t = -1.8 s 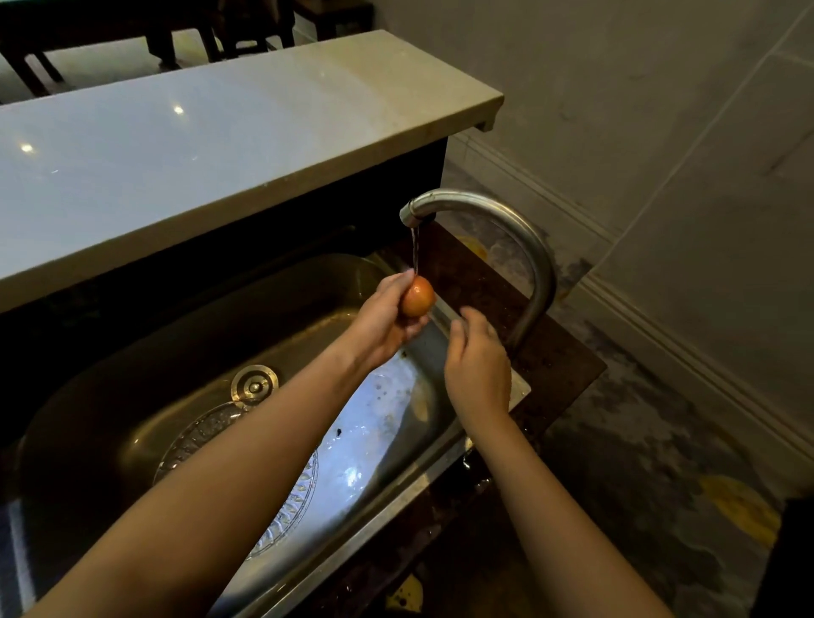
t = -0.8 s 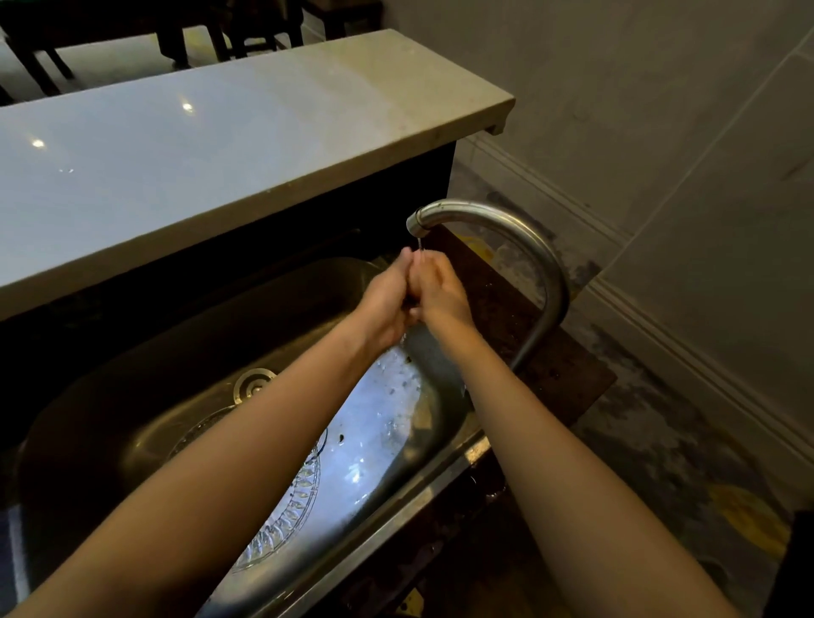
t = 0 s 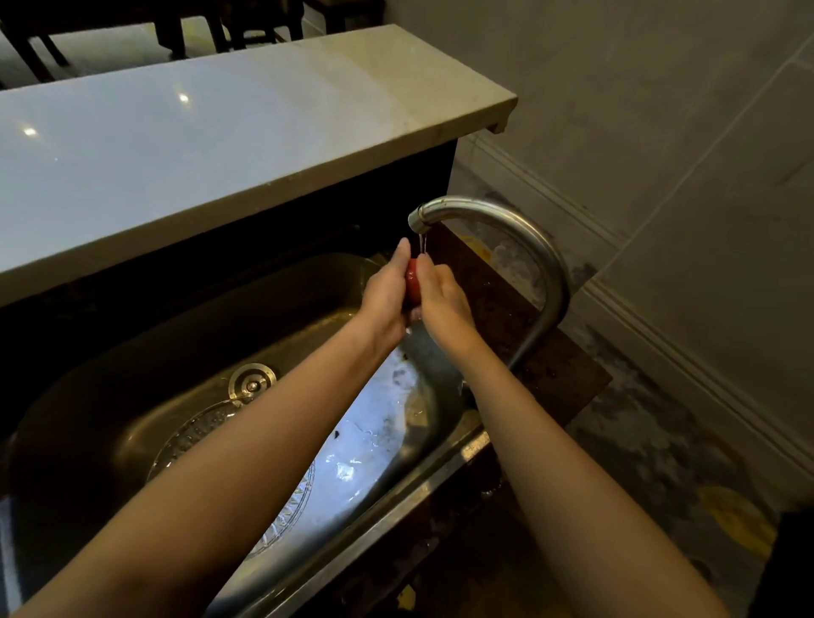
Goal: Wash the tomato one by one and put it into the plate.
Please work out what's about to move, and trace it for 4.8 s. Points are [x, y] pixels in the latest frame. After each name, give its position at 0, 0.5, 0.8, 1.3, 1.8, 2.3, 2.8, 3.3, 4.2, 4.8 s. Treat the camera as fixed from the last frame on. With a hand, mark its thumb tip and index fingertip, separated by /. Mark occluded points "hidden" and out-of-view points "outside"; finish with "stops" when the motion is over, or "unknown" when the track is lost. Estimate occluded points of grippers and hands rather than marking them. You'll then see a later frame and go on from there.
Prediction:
orange-red tomato: [413, 279] [415, 291] [425, 299] [416, 300] [365, 331] [238, 425] [248, 463] [254, 453] hidden hidden
left hand: [411, 244]/[433, 263] [408, 262]/[425, 279] [436, 270]/[427, 278] [437, 294]/[430, 292] [366, 337]/[369, 317] [237, 436]/[224, 415] [243, 481]/[229, 460] [149, 597]/[149, 552] outside outside
right hand: [422, 256]/[410, 270] [457, 318]/[450, 328] [474, 359]/[463, 348] [468, 359]/[465, 360] [359, 353]/[370, 297] [231, 450]/[221, 413] [246, 485]/[233, 452] [237, 478]/[228, 435] outside outside

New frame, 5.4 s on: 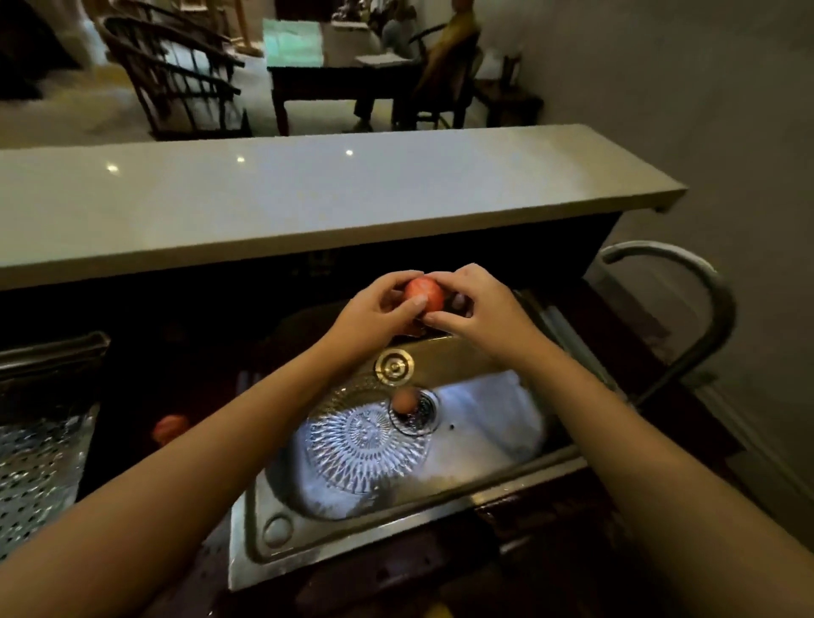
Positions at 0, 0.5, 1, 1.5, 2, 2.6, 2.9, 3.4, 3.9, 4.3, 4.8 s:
red tomato: [424, 296] [585, 335] [598, 325] [590, 316] [589, 311] [601, 293] [597, 290] [591, 285] hidden hidden hidden
left hand: [425, 299]/[427, 273] [583, 342]/[582, 322] [598, 335]/[600, 308] [591, 331]/[592, 305] [586, 297]/[592, 298] [600, 283]/[618, 291] [601, 272]/[620, 288] [595, 270]/[612, 280] stops
right hand: [423, 319]/[424, 274] [625, 379]/[624, 378] [620, 380]/[608, 389] [616, 377]/[604, 386] [619, 336]/[616, 338] [612, 281]/[595, 280] [604, 275]/[586, 283] [595, 272]/[580, 285] [593, 269]/[576, 281] [593, 273]/[576, 283] [602, 276]/[583, 278]

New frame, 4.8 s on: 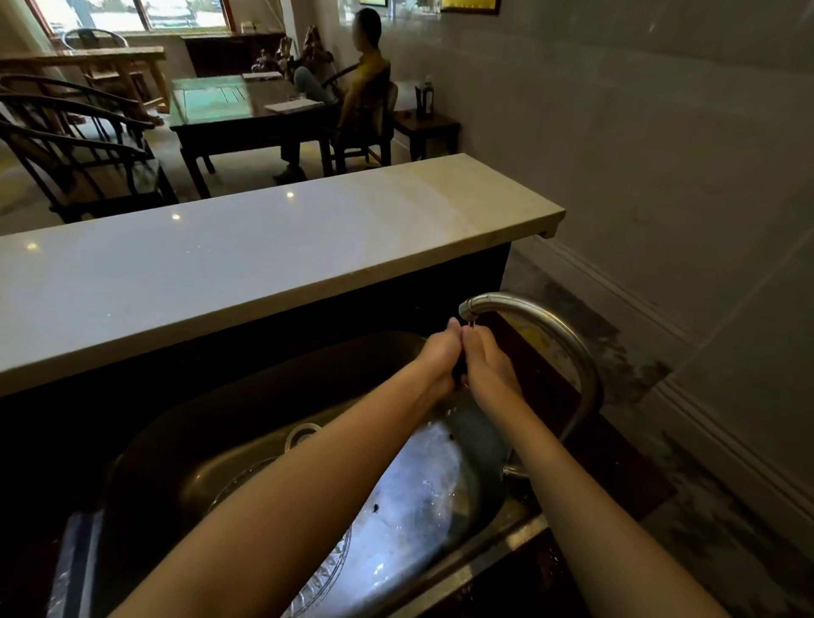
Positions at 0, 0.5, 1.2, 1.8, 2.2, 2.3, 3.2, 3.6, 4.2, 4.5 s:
red tomato: hidden [467, 354] [470, 349] [443, 377] [406, 439] [382, 457] [264, 545] [265, 548] [261, 555] [261, 555]
left hand: [459, 320]/[485, 333] [482, 367]/[478, 335] [483, 366]/[481, 328] [439, 352]/[441, 389] [401, 418]/[399, 445] [375, 439]/[374, 464] outside/[130, 609] outside outside outside
right hand: [466, 328]/[451, 331] [477, 331]/[463, 348] [486, 328]/[468, 348] [430, 394]/[440, 355] [394, 461]/[404, 422] [371, 482]/[379, 441] [257, 561]/[262, 525] [257, 565]/[265, 522] [3, 598]/outside outside

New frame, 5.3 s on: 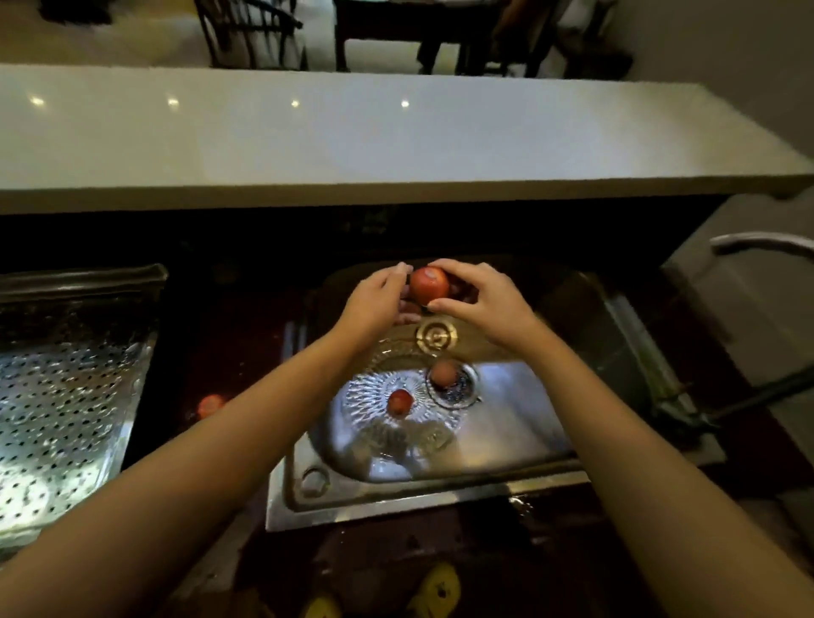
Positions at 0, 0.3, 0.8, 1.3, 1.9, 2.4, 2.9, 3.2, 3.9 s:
red tomato: [429, 284] [596, 293] [674, 323] hidden hidden hidden [683, 300] [683, 301] [699, 282]
left hand: [404, 269]/[417, 273] [581, 280]/[585, 277] [668, 317]/[672, 309] [668, 275]/[688, 312] [700, 283]/[711, 301] [675, 271]/[692, 297] [685, 272]/[698, 296] [680, 264]/[701, 298] [690, 263]/[709, 288]
right hand: [428, 307]/[428, 265] [604, 285]/[585, 273] [686, 315]/[669, 304] [662, 284]/[640, 287] [691, 285]/[662, 287] [677, 276]/[654, 280] [693, 278]/[670, 280] [691, 273]/[673, 280] [696, 278]/[680, 271]

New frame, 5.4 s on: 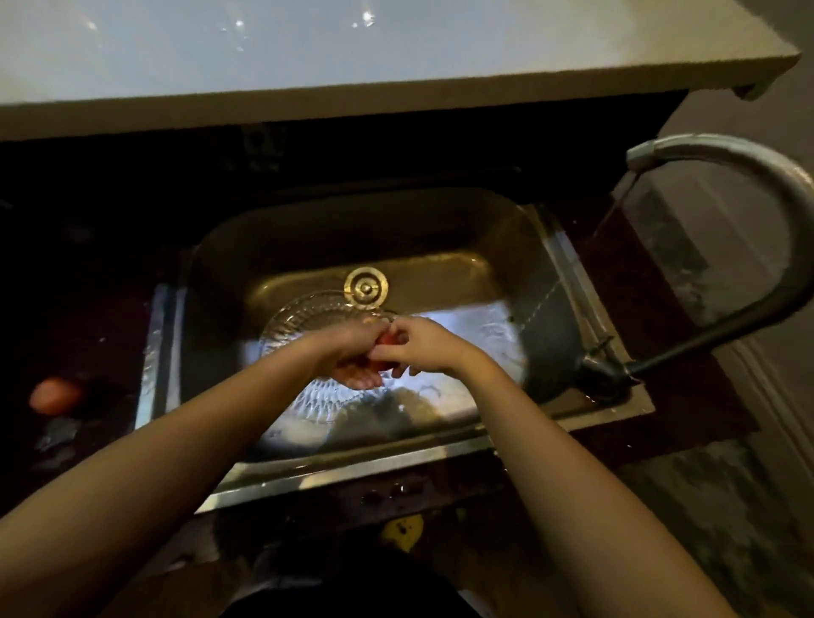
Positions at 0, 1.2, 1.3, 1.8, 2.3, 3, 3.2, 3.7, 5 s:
red tomato: [387, 344] [359, 372] stops
red tomato: [56, 396] [56, 396] [56, 396] [56, 396] [65, 376] [262, 202] [429, 217] [569, 258] hidden
left hand: [388, 315]/[389, 368] [208, 436]/[199, 398] [196, 450]/[189, 411] [159, 493]/[156, 434] [161, 493]/[164, 433] [232, 181]/[268, 200] [412, 201]/[428, 205] [564, 245]/[571, 248] [595, 191]/[621, 212]
right hand: [367, 354]/[377, 353] [260, 355]/[264, 322] [206, 347]/[208, 312] [61, 419]/[47, 371] [73, 395]/[56, 358] [255, 221]/[253, 183] [449, 206]/[418, 204] [594, 250]/[570, 239] [594, 197]/[573, 209]

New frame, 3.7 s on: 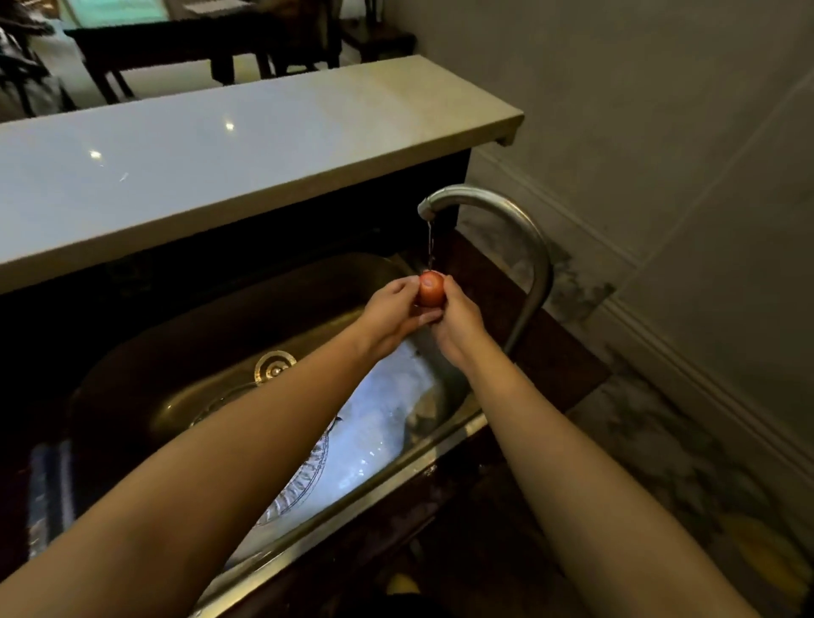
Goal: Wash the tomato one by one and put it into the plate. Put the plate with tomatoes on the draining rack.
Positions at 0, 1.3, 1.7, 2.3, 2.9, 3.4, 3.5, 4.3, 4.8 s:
red tomato: [430, 289] hidden [443, 260] [437, 276] [440, 271] [429, 291] [412, 296] [236, 434] [251, 426]
metal faucet handle: [469, 360] [469, 360] [469, 360] [475, 364] [481, 367] [484, 369] [486, 368] [501, 361] [501, 361]
left hand: [420, 281]/[430, 281] [429, 235]/[450, 245] [443, 238]/[464, 247] [434, 244]/[449, 269] [444, 246]/[450, 252] [448, 268]/[447, 274] [430, 276]/[426, 285] [250, 435]/[241, 418] [300, 450]/[282, 403]
right hand: [445, 278]/[427, 274] [427, 240]/[419, 252] [452, 237]/[437, 245] [458, 340]/[464, 329] [480, 344]/[467, 334] [467, 344]/[463, 335] [456, 336]/[451, 321] [303, 412]/[298, 394] [298, 404]/[291, 399]

